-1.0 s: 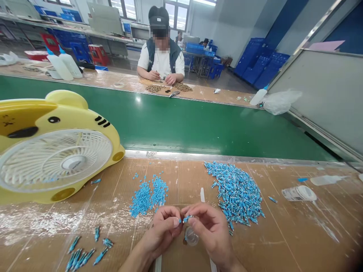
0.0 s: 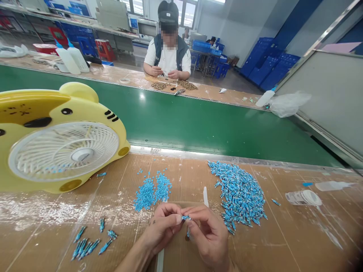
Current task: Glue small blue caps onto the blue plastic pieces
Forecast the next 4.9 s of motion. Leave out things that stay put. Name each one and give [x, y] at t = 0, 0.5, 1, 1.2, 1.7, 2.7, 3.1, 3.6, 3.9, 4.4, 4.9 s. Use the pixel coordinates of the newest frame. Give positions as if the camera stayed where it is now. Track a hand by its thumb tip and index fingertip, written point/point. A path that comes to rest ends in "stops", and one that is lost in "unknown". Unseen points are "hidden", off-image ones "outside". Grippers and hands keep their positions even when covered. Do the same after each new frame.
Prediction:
blue plastic piece: [186, 218] [190, 217] [165, 230] [116, 249] hidden hidden hidden hidden hidden hidden hidden
small blue cap: hidden hidden hidden hidden hidden hidden hidden [181, 214] [181, 218] [183, 222] [183, 220]
thin wooden glue stick: hidden hidden [198, 231] [198, 231] [200, 229] [202, 228] [198, 230] [200, 229] [202, 229] [193, 220] [199, 230]
left hand: [182, 217]/[180, 218] [181, 217]/[183, 218] [165, 232]/[164, 232] [121, 250]/[124, 244] [135, 216]/[139, 217] [143, 209]/[139, 219] [140, 209]/[139, 217] [180, 214]/[177, 218] [180, 218]/[179, 221] stops
right hand: [190, 222]/[187, 220] [195, 219]/[193, 218] [201, 225]/[198, 221] [212, 218]/[208, 218] [209, 221]/[206, 224] [209, 220]/[206, 224] [201, 229]/[200, 231] [196, 234]/[199, 236] [209, 231]/[209, 233] [204, 222]/[202, 224] [205, 229]/[206, 235]

